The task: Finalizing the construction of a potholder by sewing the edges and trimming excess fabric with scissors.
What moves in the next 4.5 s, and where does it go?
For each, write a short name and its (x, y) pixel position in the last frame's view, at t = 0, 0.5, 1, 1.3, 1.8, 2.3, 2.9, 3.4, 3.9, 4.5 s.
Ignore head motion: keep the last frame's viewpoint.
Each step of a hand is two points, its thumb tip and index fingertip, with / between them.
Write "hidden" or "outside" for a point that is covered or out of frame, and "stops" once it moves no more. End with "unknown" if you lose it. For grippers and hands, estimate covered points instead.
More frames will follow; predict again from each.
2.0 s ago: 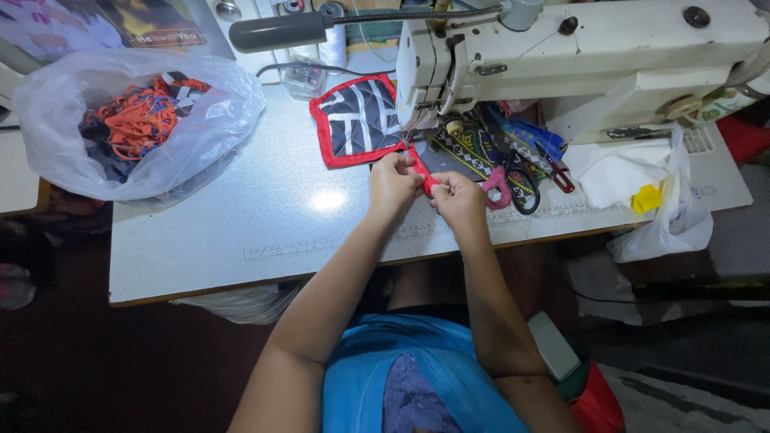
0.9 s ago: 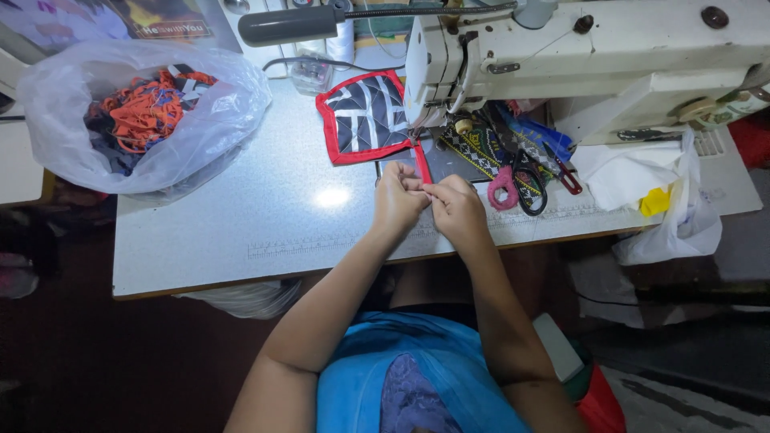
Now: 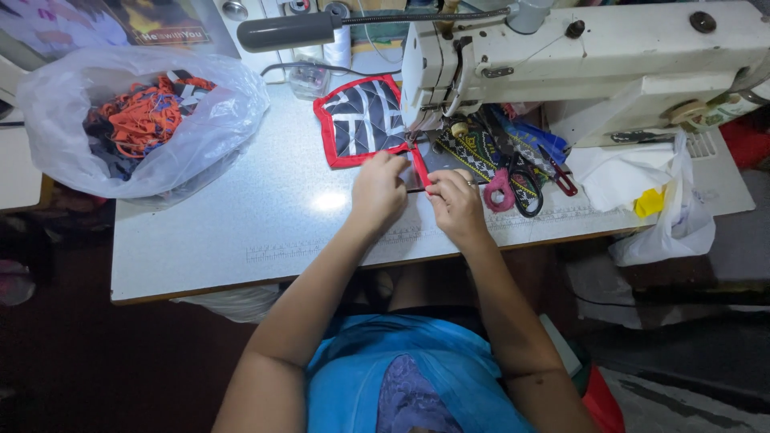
black and white potholder with red binding: (363, 120) (365, 122) (363, 120) (365, 120) (362, 118) (362, 103) (364, 93) (364, 92) (364, 83) (358, 66)
left hand: (400, 181)/(408, 172) (411, 189)/(414, 172) (406, 185)/(409, 172) (405, 187)/(412, 168) (410, 189)/(412, 171) (402, 164)/(403, 148) (404, 160)/(401, 133) (381, 127)/(382, 124) (374, 100)/(375, 102) (364, 86)/(368, 84)
right hand: (429, 191)/(427, 191) (424, 197)/(426, 196) (419, 199)/(421, 201) (422, 196)/(422, 201) (425, 198)/(425, 203) (415, 175)/(421, 180) (418, 182)/(414, 179) (424, 195)/(411, 178) (427, 190)/(411, 167) (430, 184)/(413, 165)

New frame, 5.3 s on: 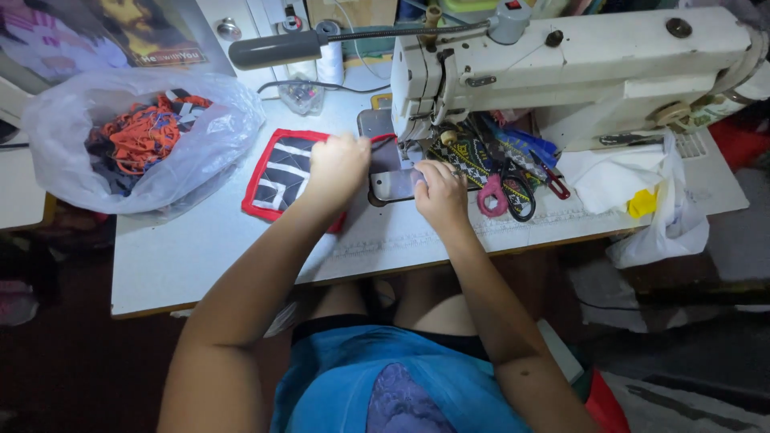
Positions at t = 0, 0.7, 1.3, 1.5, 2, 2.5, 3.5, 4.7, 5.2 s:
black and white potholder with red binding: (297, 178) (282, 212) (295, 231) (291, 232) (291, 224) (294, 223) (295, 231) stops
small dark red thread snips: (551, 179) (549, 176) (491, 188) (713, 113) outside hidden hidden hidden hidden
left hand: (361, 158)/(358, 153) (366, 168)/(361, 167) (370, 185)/(366, 189) (369, 183)/(358, 188) (371, 173)/(368, 180) (374, 190)/(361, 194) (373, 209)/(366, 211) (366, 203)/(365, 199) (362, 194)/(361, 188)
right hand: (422, 184)/(416, 167) (555, 182)/(551, 170) (484, 194)/(494, 176) (685, 108)/(687, 102) (746, 55)/(752, 60) (758, 64)/(761, 54) (393, 175)/(406, 173) (463, 155)/(467, 148) (398, 200)/(402, 174)

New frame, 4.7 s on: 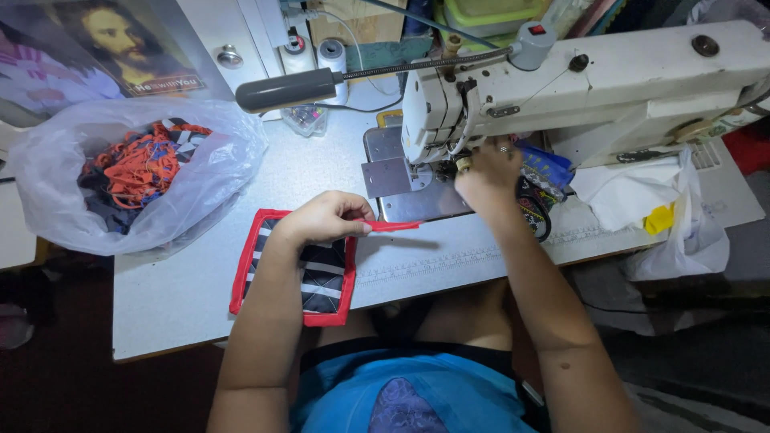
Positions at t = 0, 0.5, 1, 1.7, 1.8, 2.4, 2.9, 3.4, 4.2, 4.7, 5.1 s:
black and white potholder with red binding: (295, 267) (293, 266) (293, 270) (309, 270) (298, 281) (260, 295) (259, 296) (258, 296) (258, 294) (247, 285) (217, 298)
large scissors with pink and black handles: (520, 198) (520, 198) (520, 198) (531, 198) (530, 215) (390, 259) (378, 250) (372, 248) (380, 250) (517, 226) (499, 197)
left hand: (371, 232)/(369, 227) (365, 221)/(364, 214) (347, 213)/(350, 206) (374, 213)/(374, 204) (356, 212)/(356, 208) (291, 217)/(294, 217) (291, 219)/(294, 218) (293, 219)/(294, 218) (283, 218)/(286, 215) (189, 232)/(182, 227) (149, 251)/(155, 240)
right hand: (467, 173)/(471, 165) (404, 228)/(406, 199) (491, 213)/(495, 196) (548, 234)/(546, 224) (547, 257)/(547, 251) (407, 298)/(422, 302) (383, 290)/(408, 291) (373, 290)/(398, 289) (381, 287)/(410, 283) (517, 260)/(532, 254) (479, 229)/(487, 205)

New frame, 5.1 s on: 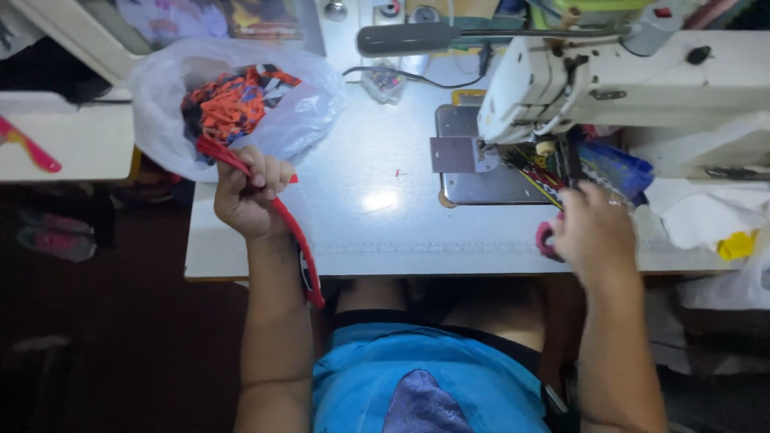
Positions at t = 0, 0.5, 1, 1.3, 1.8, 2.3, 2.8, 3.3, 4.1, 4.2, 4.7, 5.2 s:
black and white potholder with red binding: (291, 229) (300, 231) (278, 247) (239, 280) (232, 310) (181, 344) (201, 344) (236, 319) (296, 256) (323, 252) (378, 245) (385, 240)
large scissors with pink and black handles: (569, 186) (574, 204) stops
tiny red fabric scrap: (398, 173) (398, 173) (398, 173) (385, 192) (363, 224) hidden hidden hidden hidden hidden hidden hidden
left hand: (242, 172)/(249, 162) (252, 167)/(257, 157) (215, 195)/(222, 185) (178, 246)/(175, 232) (151, 289)/(147, 282) (82, 353)/(77, 339) (130, 305)/(120, 307) (162, 276)/(154, 274) (311, 155)/(305, 154) (352, 156)/(348, 157) (454, 172)/(457, 163) (462, 177)/(461, 172)
right hand: (542, 215)/(555, 192) (349, 270)/(335, 237) (415, 267)/(446, 224) (315, 224)/(320, 185) (354, 248)/(370, 207) (299, 287)/(302, 284) (219, 93)/(216, 88) (292, 117)/(284, 108) (338, 120)/(333, 117) (379, 133)/(377, 130) (461, 160)/(457, 171) (466, 177)/(464, 178)

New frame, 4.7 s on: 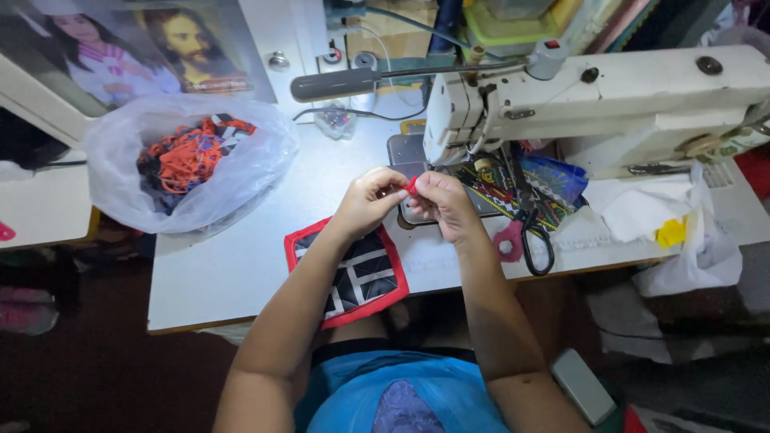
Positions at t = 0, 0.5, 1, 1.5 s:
right hand: (414, 181)/(413, 192) (422, 196)/(420, 198) (421, 197)/(420, 195) (423, 193)/(429, 186)

